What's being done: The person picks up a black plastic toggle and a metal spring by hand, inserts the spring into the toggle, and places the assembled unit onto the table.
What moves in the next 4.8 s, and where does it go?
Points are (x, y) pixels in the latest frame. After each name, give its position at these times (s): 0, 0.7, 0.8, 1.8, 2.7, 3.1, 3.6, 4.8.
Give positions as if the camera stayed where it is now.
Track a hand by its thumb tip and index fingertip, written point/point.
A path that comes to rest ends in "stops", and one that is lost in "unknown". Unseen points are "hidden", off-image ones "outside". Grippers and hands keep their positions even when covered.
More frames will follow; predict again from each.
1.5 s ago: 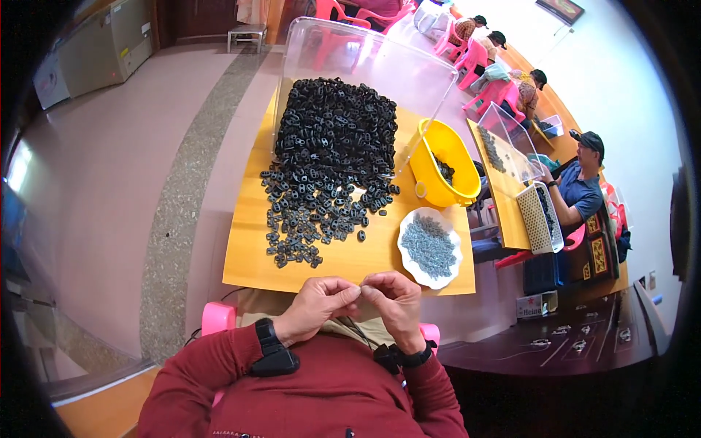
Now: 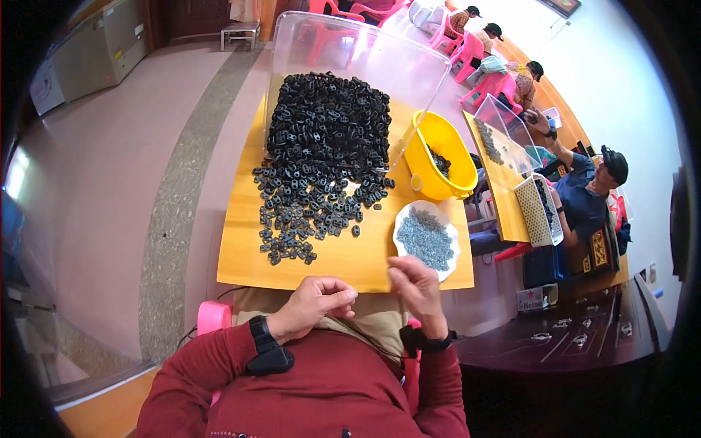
black oval toggle housing: (355, 231) (355, 231) (355, 231) (355, 231) (355, 231) (355, 231) (357, 231) (340, 270)
small black toggle plunger: hidden (352, 288) (350, 287) (350, 287) (349, 287) (350, 283) (340, 274) (336, 269)
left hand: (351, 294)/(354, 298) (345, 286)/(352, 284) (343, 285)/(350, 282) (342, 285)/(345, 281) (342, 288)/(344, 282) (342, 281)/(344, 276) (334, 272)/(337, 269) (331, 270)/(333, 266)
right hand: (394, 273)/(391, 265) (365, 284)/(359, 282) (364, 283)/(359, 282) (357, 286)/(355, 284) (353, 288)/(351, 286) (354, 282)/(351, 280) (363, 238)/(364, 227) (346, 273)/(340, 270)

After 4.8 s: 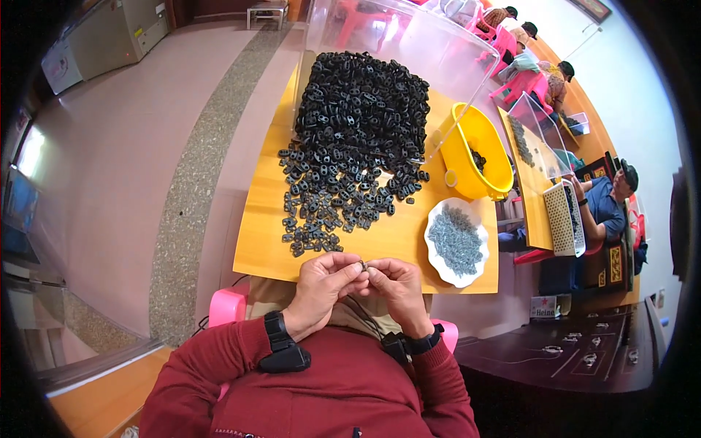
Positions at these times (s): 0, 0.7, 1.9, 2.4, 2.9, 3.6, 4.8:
right hand: (372, 270)/(365, 266) (378, 274)/(374, 260) (382, 280)/(378, 264) (382, 281)/(378, 265) (383, 281)/(378, 265) (385, 274)/(379, 262) (375, 278)/(372, 261)

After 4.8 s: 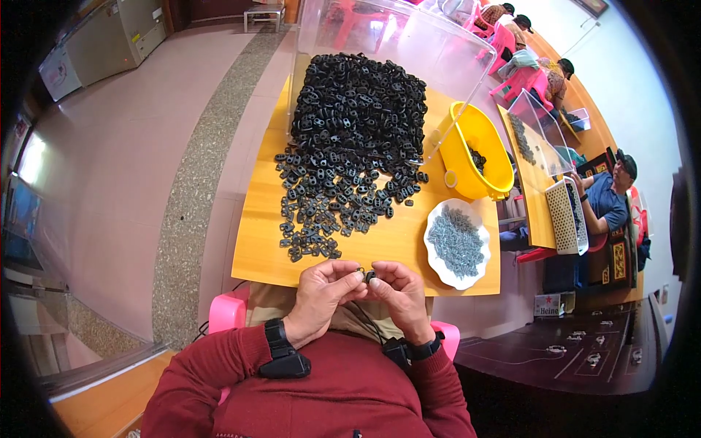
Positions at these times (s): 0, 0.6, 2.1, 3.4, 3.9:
small black toggle plunger: (361, 272) (361, 274) (364, 276) (373, 284) (372, 280)
left hand: (356, 274)/(357, 268) (358, 276)/(358, 270) (360, 278)/(361, 272) (364, 282)/(368, 279) (364, 279)/(369, 277)

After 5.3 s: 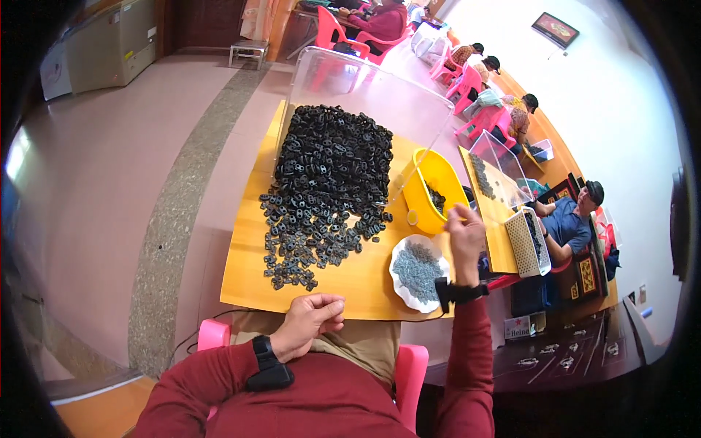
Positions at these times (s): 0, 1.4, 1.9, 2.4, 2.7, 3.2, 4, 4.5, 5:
black oval toggle housing: hidden (345, 298) (348, 301) (355, 253) stops
small black toggle plunger: hidden hidden hidden hidden (336, 263) (343, 272) (343, 302) (344, 302) hidden
right hand: (449, 212)/(448, 208) (351, 302)/(347, 297) (355, 299)/(351, 297) (344, 271)/(345, 263) (340, 269)/(341, 260) (348, 274)/(350, 273) (350, 303)/(343, 303) stops

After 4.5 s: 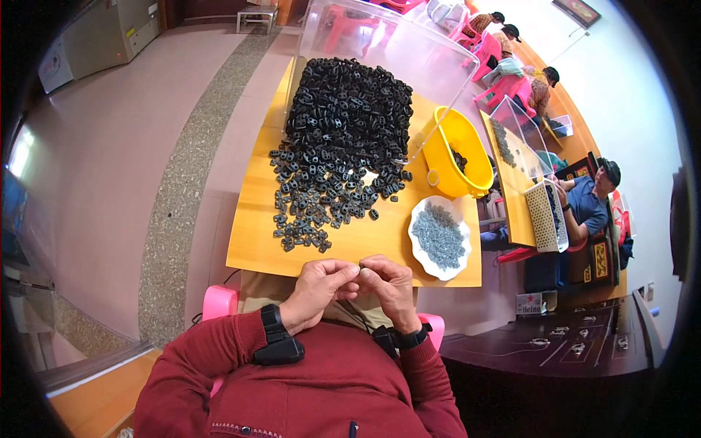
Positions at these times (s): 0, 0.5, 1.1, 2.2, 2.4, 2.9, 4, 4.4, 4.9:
small metal spring: hidden hidden hidden hidden hidden (423, 268) (363, 272) (363, 270) hidden
right hand: (363, 273)/(361, 265) (369, 273)/(362, 270) (433, 253)/(436, 246) (426, 255)/(426, 255) (424, 258)/(424, 256) (417, 265)/(420, 260) (371, 269)/(366, 271) (370, 270)/(365, 272) (367, 274)/(365, 274)

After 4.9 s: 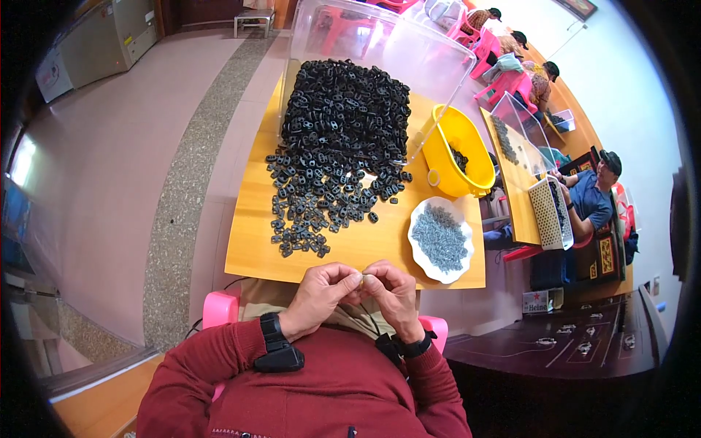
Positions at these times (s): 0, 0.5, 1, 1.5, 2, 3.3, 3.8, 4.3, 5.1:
left hand: (356, 276)/(362, 279) (358, 276)/(361, 280) (361, 279)/(364, 286) (360, 279)/(364, 284) (361, 281)/(367, 286) (354, 279)/(358, 273) (354, 279)/(357, 274) (355, 278)/(358, 271) (351, 271)/(353, 266)
right hand: (367, 278)/(365, 278) (368, 278)/(368, 280) (387, 278)/(384, 278) (385, 281)/(384, 272) (373, 284)/(369, 280) (370, 277)/(366, 278) (365, 281)/(362, 282) (367, 276)/(363, 277) (376, 227)/(379, 221)

